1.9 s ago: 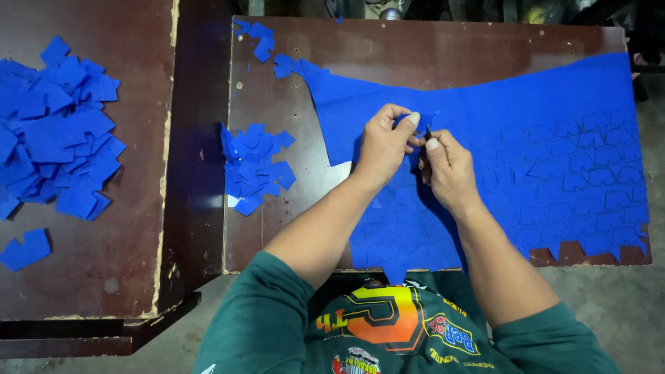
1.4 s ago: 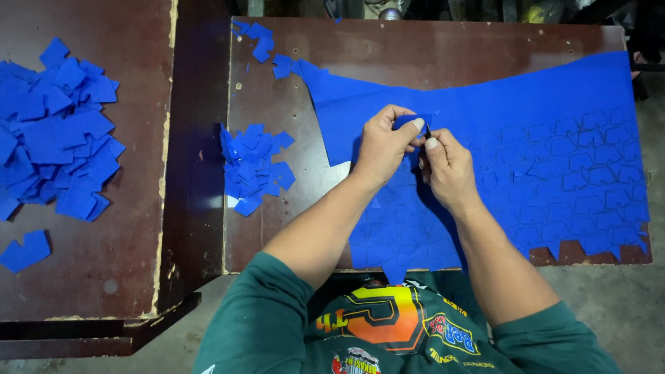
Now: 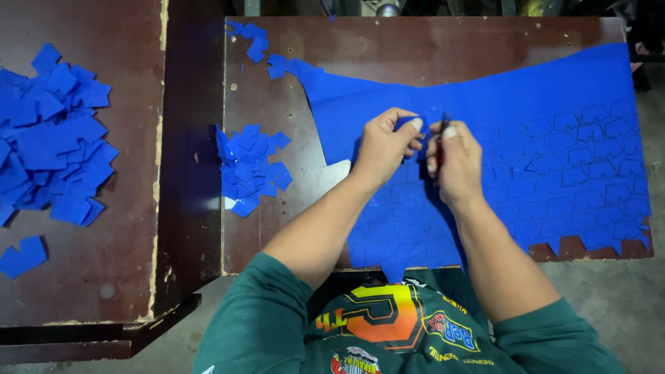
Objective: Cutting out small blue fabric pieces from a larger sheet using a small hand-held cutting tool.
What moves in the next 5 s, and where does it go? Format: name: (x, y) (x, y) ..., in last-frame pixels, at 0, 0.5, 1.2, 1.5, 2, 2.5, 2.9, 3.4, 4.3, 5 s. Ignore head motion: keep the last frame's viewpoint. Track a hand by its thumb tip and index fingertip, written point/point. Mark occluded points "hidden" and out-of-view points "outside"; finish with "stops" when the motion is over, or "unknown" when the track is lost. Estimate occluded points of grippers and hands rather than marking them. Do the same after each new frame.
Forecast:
red-handled thread snips: (442, 143) (450, 148) (443, 149) (444, 147) (442, 144) (445, 121) (449, 121) (457, 124) (466, 101) (477, 114)
large blue fabric sheet: (488, 164) (488, 164) (488, 164) (488, 164) (488, 164) (478, 160) (480, 164) (482, 163) (468, 135) (432, 113)
small blue fabric cutout: (412, 125) (415, 123) (408, 114) (361, 126) (282, 145) (282, 145) (282, 145) (282, 145) (282, 145) hidden
left hand: (418, 124)/(420, 120) (394, 99)/(420, 111) (404, 114)/(410, 110) (303, 126)/(309, 118) (333, 188)/(332, 187) (358, 207)/(349, 194) (353, 198)/(355, 184) (368, 202)/(364, 196) (392, 170)/(378, 133) (423, 185)/(428, 160)
right hand: (450, 129)/(434, 131) (464, 128)/(442, 125) (453, 130)/(439, 124) (453, 130)/(440, 124) (446, 130)/(435, 127) (448, 114)/(438, 111) (449, 113)/(439, 112) (453, 132)/(464, 114) (470, 106)/(472, 89) (482, 116)/(484, 96)

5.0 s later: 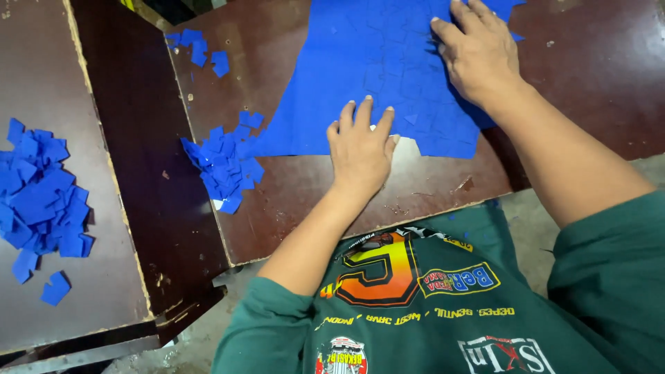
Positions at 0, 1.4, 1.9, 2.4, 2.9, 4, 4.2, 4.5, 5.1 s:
red-handled thread snips: (436, 42) (449, 75) (492, 58) (444, 107) (471, 131) (447, 129) (448, 123) (454, 113) (451, 109)
large blue fabric sheet: (390, 57) (389, 51) (377, 49) (373, 46) (377, 38) (376, 26) stops
left hand: (395, 138)/(390, 110) (425, 115)/(409, 136) (415, 110)/(408, 125) (416, 107)/(412, 123) (425, 101)/(422, 113) (438, 68)/(448, 98) stops
right hand: (443, 42)/(437, 19) (448, 80)/(448, 74) (484, 53)/(474, 46) (452, 108)/(445, 87) (477, 125)/(453, 116) (457, 103)/(439, 99) stops

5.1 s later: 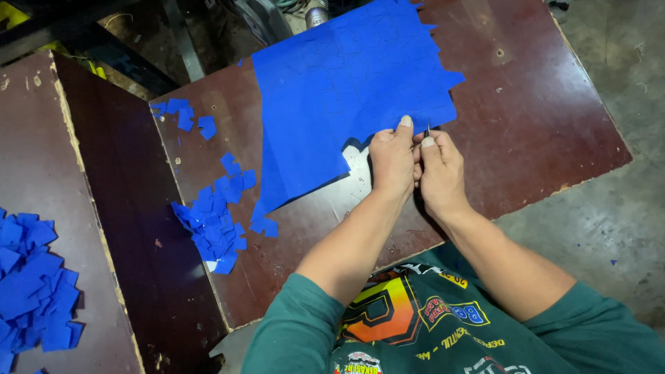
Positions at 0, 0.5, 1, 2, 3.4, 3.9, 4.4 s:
red-handled thread snips: (426, 149) (428, 147) (428, 144) (428, 142) (430, 129) (429, 133) (465, 97)
left hand: (409, 119)/(420, 142) (410, 120)/(421, 143) (410, 119)/(419, 143) (408, 119)/(416, 144) (411, 127)/(416, 150) (413, 129)/(417, 150) (413, 146)/(406, 159)
right hand: (429, 141)/(416, 140) (427, 142)/(415, 141) (428, 138)/(416, 141) (429, 138)/(418, 142) (427, 127)/(415, 145) (427, 134)/(415, 154) (469, 96)/(456, 90)

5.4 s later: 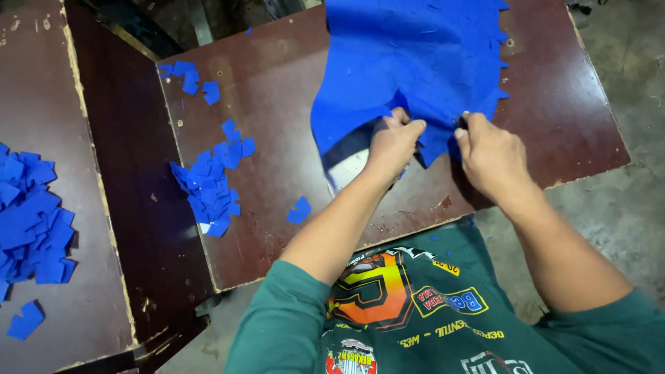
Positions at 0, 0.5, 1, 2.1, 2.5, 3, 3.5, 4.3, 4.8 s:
red-handled thread snips: (461, 125) (431, 113) (434, 76) (455, 94) (468, 92) (481, 80) (480, 81) (472, 83) (466, 99)
large blue fabric sheet: (410, 62) (402, 70) (440, 55) (427, 80) (437, 78) (448, 62) (438, 72) (453, 72) (450, 84)
left hand: (419, 127)/(415, 132) (379, 140)/(379, 133) (364, 133)/(365, 128) (235, 127)/(203, 118) (249, 134)/(213, 118) (313, 100)/(289, 71) (258, 146)/(230, 135) (396, 152)/(387, 151) (388, 149)/(381, 157)
right hand: (460, 133)/(466, 121) (428, 116)/(443, 114) (435, 78)/(449, 67) (456, 102)/(469, 90) (469, 99)/(480, 82) (482, 82)/(494, 86) (481, 85)/(493, 85) (472, 89)/(481, 89) (471, 95)/(465, 96)

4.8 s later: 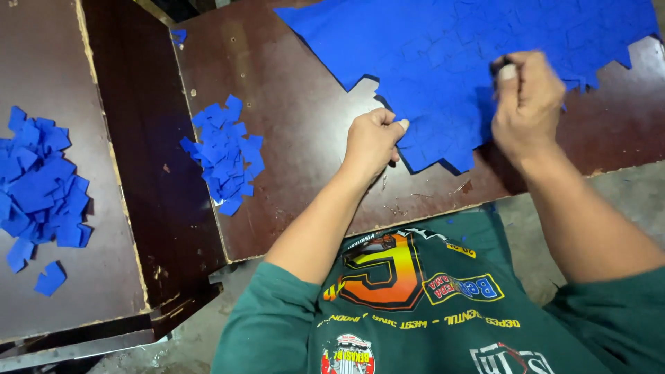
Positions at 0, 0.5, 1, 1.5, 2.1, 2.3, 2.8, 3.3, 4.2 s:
red-handled thread snips: (500, 71) (427, 171) (427, 185) (419, 190) (412, 170) stops
large blue fabric sheet: (483, 52) (481, 49) (475, 55) (467, 54) (468, 39) (468, 37) (464, 40) (467, 44) (467, 47)
left hand: (406, 124)/(399, 133) (397, 134)/(399, 128) (389, 142)/(392, 135) (381, 135)/(377, 127) (377, 127)/(379, 126) (378, 128)/(380, 125) (378, 128)/(381, 124) (383, 129)/(385, 122) (384, 129)/(385, 121)
right hand: (506, 65)/(499, 66) (427, 167)/(413, 159) (417, 164)/(404, 170) (410, 165)/(399, 176) (403, 146)/(393, 158) stops

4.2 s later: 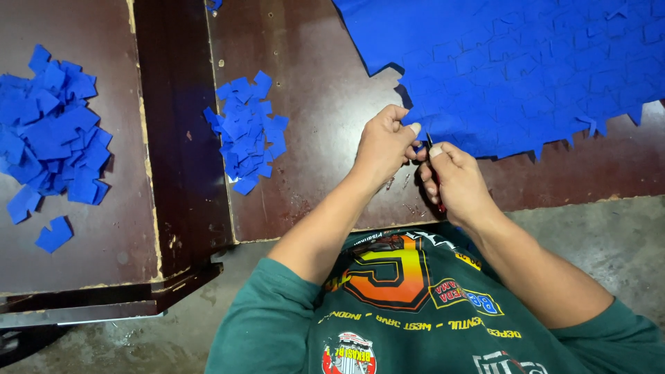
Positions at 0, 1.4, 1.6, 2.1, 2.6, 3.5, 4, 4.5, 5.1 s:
red-handled thread snips: (434, 171) (431, 165) (431, 165) (431, 171) (431, 170) (427, 165) (428, 165) (427, 165) (423, 159)
large blue fabric sheet: (514, 57) (516, 64) (516, 65) (513, 64) (511, 66) (508, 67) (508, 67) (502, 71) (497, 71)
left hand: (417, 128)/(417, 122) (412, 130)/(414, 129) (412, 130)/(413, 131) (410, 131)/(412, 132) (409, 133)/(409, 132) (408, 134)/(410, 136) (409, 134)/(410, 137) (402, 142)/(408, 143) (400, 144)/(406, 147)

